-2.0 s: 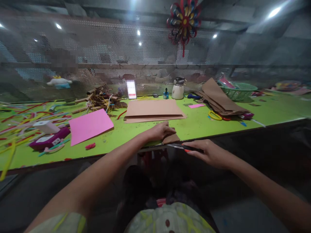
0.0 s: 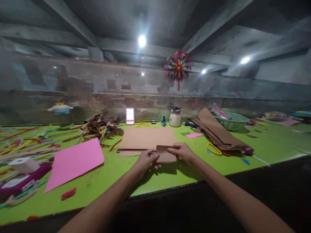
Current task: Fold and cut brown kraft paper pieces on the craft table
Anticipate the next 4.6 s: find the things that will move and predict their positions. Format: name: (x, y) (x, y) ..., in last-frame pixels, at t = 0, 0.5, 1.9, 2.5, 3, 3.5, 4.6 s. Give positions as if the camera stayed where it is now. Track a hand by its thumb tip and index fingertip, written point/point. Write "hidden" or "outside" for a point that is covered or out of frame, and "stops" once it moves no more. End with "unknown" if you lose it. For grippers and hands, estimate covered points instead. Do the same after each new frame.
small brown paper squares: (166, 154) (160, 151) (166, 135) (161, 138) (171, 137) (173, 131) (148, 135)
large kraft paper sheets: (147, 138) (147, 138) (147, 138) (147, 138) (149, 137) (152, 122) (153, 124)
left hand: (162, 154)/(160, 155) (156, 149)/(156, 152) (162, 162)/(163, 165) (162, 166)/(163, 169) (141, 151)/(140, 151) (137, 125)/(137, 126) (139, 128)/(140, 128)
right hand: (167, 150)/(171, 154) (164, 149)/(165, 153) (170, 135)/(170, 136) (165, 136)/(165, 136) (176, 139)/(177, 137) (179, 136)/(179, 133) (167, 141)/(170, 143)

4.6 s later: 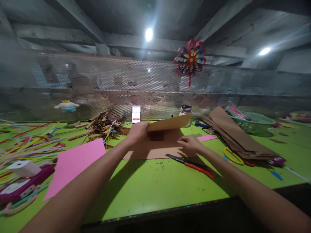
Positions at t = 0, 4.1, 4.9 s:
large kraft paper sheets: (162, 124) (164, 136) (164, 136)
stack of long kraft paper strips: (234, 135) hidden (188, 147)
left hand: (146, 128)/(147, 128) (152, 147)/(152, 144) (178, 143)/(188, 119)

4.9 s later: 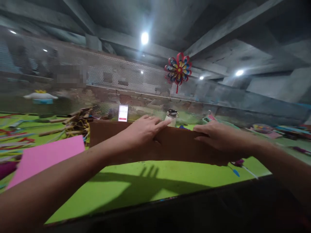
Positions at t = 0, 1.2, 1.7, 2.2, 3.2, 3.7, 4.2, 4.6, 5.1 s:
stack of long kraft paper strips: (164, 144) (150, 156) (153, 160) (153, 160) (154, 161) (153, 160) (152, 158) (149, 154) (150, 162)
left hand: (159, 143)/(170, 122) (131, 150)/(130, 152) (128, 159)/(128, 154) (129, 156)/(127, 157) (134, 159)/(139, 155) (134, 157)/(139, 153) (132, 154)/(134, 155) (137, 148)/(137, 151) (124, 157)/(129, 157)
right hand: (197, 139)/(200, 142) (194, 152)/(198, 154) unknown

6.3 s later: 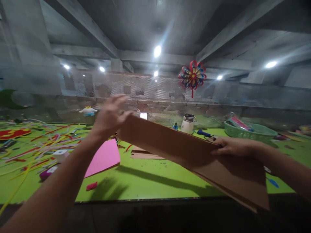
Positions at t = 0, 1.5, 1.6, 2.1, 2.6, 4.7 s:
stack of long kraft paper strips: (187, 152) (175, 192) (175, 189) (174, 186) (177, 179) (179, 185)
left hand: (132, 118)/(132, 109) (167, 162)/(168, 155) (167, 163)/(167, 156) (170, 186)/(165, 164) (172, 168)/(168, 150) unknown

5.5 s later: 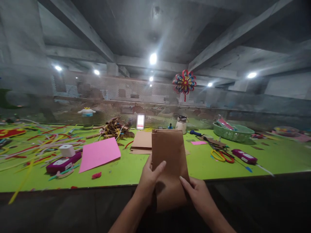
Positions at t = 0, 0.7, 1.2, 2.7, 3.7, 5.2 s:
stack of long kraft paper strips: (169, 168) (172, 185) (172, 195) (164, 183) (166, 158) (163, 158)
left hand: (163, 162)/(160, 150) (166, 179)/(163, 162) (167, 178)/(166, 165) (156, 169)/(153, 161) (156, 156)/(157, 154) (171, 171)/(172, 170)
right hand: (179, 177)/(177, 187) (185, 179)/(183, 179) (183, 185)/(180, 181) (192, 185)/(185, 177) (176, 159)/(174, 159) (184, 176)/(182, 164)

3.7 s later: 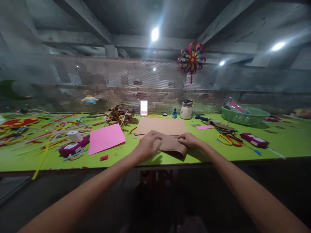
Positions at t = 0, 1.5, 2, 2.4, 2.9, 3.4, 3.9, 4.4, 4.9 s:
stack of long kraft paper strips: (168, 143) (165, 142) (166, 144) (167, 147) (168, 147) (170, 140) (169, 135) (168, 139) (167, 139)
left hand: (158, 141)/(159, 139) (173, 154)/(174, 154) (173, 153)/(172, 155) (151, 135)/(146, 130) (151, 141)/(145, 141) (155, 130)/(156, 130) (154, 136)/(154, 133) (153, 142)/(153, 137) (152, 142)/(153, 141)
right hand: (179, 143)/(177, 144) (187, 159)/(184, 148) (185, 167)/(181, 154) unknown

